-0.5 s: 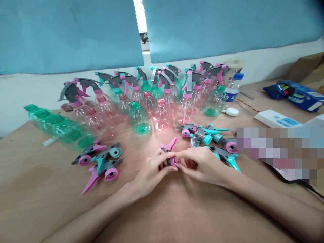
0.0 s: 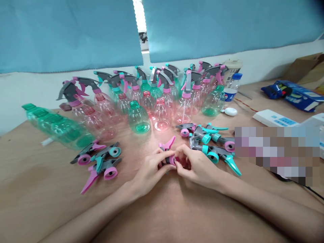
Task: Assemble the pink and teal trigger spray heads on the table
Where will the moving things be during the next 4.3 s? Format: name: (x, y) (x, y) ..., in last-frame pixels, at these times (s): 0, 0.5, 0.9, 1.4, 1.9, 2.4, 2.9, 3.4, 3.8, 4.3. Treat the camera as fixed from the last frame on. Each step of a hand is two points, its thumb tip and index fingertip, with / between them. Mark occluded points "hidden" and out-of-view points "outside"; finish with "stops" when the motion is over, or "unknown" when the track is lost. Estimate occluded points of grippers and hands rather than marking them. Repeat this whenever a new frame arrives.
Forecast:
small white ring gasket: (173, 157) (172, 157) (183, 141) (171, 159) (172, 160) (172, 161) (172, 160) (170, 159) stops
left hand: (173, 165)/(178, 154) (172, 161)/(175, 150) (171, 163)/(172, 151) (172, 164)/(175, 154) (172, 166)/(176, 153) (172, 166)/(176, 154) (172, 165)/(176, 153) (172, 164)/(174, 153) (167, 163)/(170, 147) (168, 162)/(169, 153)
right hand: (178, 165)/(177, 162) (178, 161)/(176, 165) (188, 146)/(184, 146) (176, 158)/(176, 165) (178, 158)/(181, 157) (181, 164)/(175, 161) (180, 160)/(180, 161) (178, 158)/(183, 161) (174, 159)/(173, 158) (174, 160)/(171, 158)

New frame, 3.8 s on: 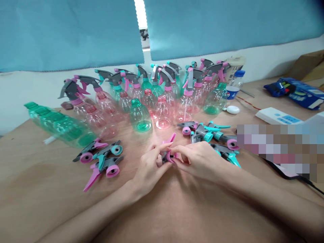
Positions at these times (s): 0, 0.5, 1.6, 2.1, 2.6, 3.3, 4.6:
pink and gray trigger spray head: (168, 155) (168, 154) (169, 156) (169, 155) (166, 156) (170, 162) (212, 154)
pink and gray trigger spray head: (107, 167) (107, 167) (107, 167) (107, 167) (107, 167) (107, 167) (135, 168)
small white ring gasket: (172, 156) (171, 155) (172, 157) (172, 155) (171, 155) hidden (216, 150)
left hand: (169, 161)/(172, 145) (170, 160)/(171, 151) (172, 163)/(169, 154) (172, 161)/(169, 151) (172, 161)/(169, 152) (181, 174)/(176, 153) (136, 172)/(139, 168)
right hand: (176, 157)/(175, 156) (176, 158)/(173, 156) (174, 166)/(169, 155) (175, 164)/(171, 155) (175, 166)/(173, 164) (175, 161)/(174, 153) (201, 154)/(197, 143)

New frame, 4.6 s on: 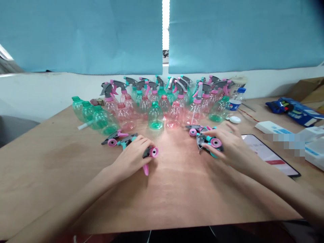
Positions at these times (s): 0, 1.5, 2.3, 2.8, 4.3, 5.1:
pink and gray trigger spray head: (213, 143) hidden (215, 136) stops
pink and gray trigger spray head: (150, 153) (173, 145) (176, 149) (175, 148) (178, 148) (178, 150)
small white ring gasket: (154, 152) (176, 148) (181, 150) (179, 148) (183, 154) (181, 150)
left hand: (153, 155)/(154, 152) (176, 147)/(176, 144) (181, 154)/(182, 146) (181, 153)/(181, 145) (182, 154)/(184, 147) (185, 158)/(184, 148)

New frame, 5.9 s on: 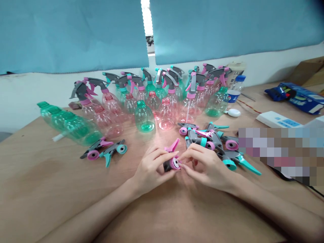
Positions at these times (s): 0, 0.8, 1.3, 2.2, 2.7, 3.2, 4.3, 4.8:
pink and gray trigger spray head: (171, 162) (173, 164) (172, 163) (171, 157) (179, 160) (198, 132) (191, 131) (207, 128)
small white ring gasket: (176, 163) (177, 165) (177, 165) (175, 159) (182, 163) hidden hidden hidden
left hand: (177, 168)/(179, 156) (179, 171)/(182, 159) (179, 171)/(182, 159) (176, 165)/(174, 153) (178, 171)/(179, 159) (173, 163)/(174, 155) (111, 164)/(116, 161) (86, 162)/(100, 156)
right hand: (184, 165)/(181, 164) (182, 166)/(179, 165) (183, 166)/(182, 166) (180, 170)/(182, 153) (180, 170)/(180, 161) (199, 139)/(203, 133) (187, 138)/(190, 128) (125, 162)/(126, 152)

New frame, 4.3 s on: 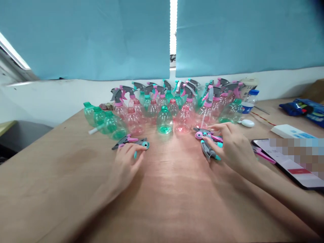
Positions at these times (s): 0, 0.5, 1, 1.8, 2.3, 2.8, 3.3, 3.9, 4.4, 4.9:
pink and gray trigger spray head: (206, 136) (222, 134) stops
pink and gray trigger spray head: (123, 141) (124, 146) (127, 160) (163, 148) (174, 156) (185, 152) (185, 154) (185, 154) (187, 156) (188, 158)
teal and gray trigger spray head: (139, 144) (139, 144) (145, 149) (187, 140) (181, 140) (190, 134) stops
small white ring gasket: hidden hidden hidden hidden (176, 157) (187, 153) (188, 154) (189, 155) (190, 157) (193, 158)
left hand: (142, 152)/(146, 150) (119, 150)/(129, 147) (129, 163)/(135, 156) (169, 153)/(170, 147) (176, 163)/(179, 151) (187, 158)/(190, 148) (190, 159)/(192, 151) (194, 160)/(194, 152) (193, 161)/(194, 153) (192, 164)/(195, 156)
right hand: (207, 137)/(211, 129) (150, 154)/(150, 146) (150, 151)/(149, 144) (189, 142)/(192, 140) (182, 144)/(185, 138) (193, 160)/(190, 153) (193, 161)/(188, 153) (193, 159)/(189, 155) (193, 160)/(190, 156) (196, 155)/(195, 160)

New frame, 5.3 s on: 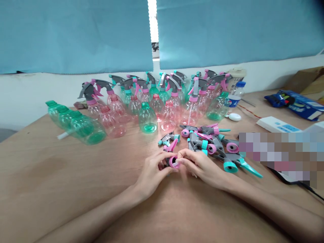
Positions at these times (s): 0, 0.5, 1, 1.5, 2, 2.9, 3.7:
pink and gray trigger spray head: (171, 161) (169, 157) (164, 150) (158, 149) (159, 166) (157, 157) (160, 160)
teal and gray trigger spray head: (169, 138) (169, 138) (169, 138) (169, 138) (156, 141) (142, 147) (142, 147)
small white ring gasket: (175, 164) (175, 173) (176, 167) (168, 160) (167, 160) (166, 159) (157, 158)
left hand: (174, 166)/(177, 158) (171, 164)/(174, 155) (170, 157)/(168, 148) (165, 154)/(161, 146) (165, 173)/(161, 160) (163, 163)/(160, 153) (167, 166)/(164, 154)
right hand: (178, 160)/(181, 167) (176, 166)/(178, 173) (180, 165)/(178, 169) (176, 155)/(173, 150) (161, 154)/(161, 152) (167, 162)/(169, 158) (165, 159)/(160, 165)

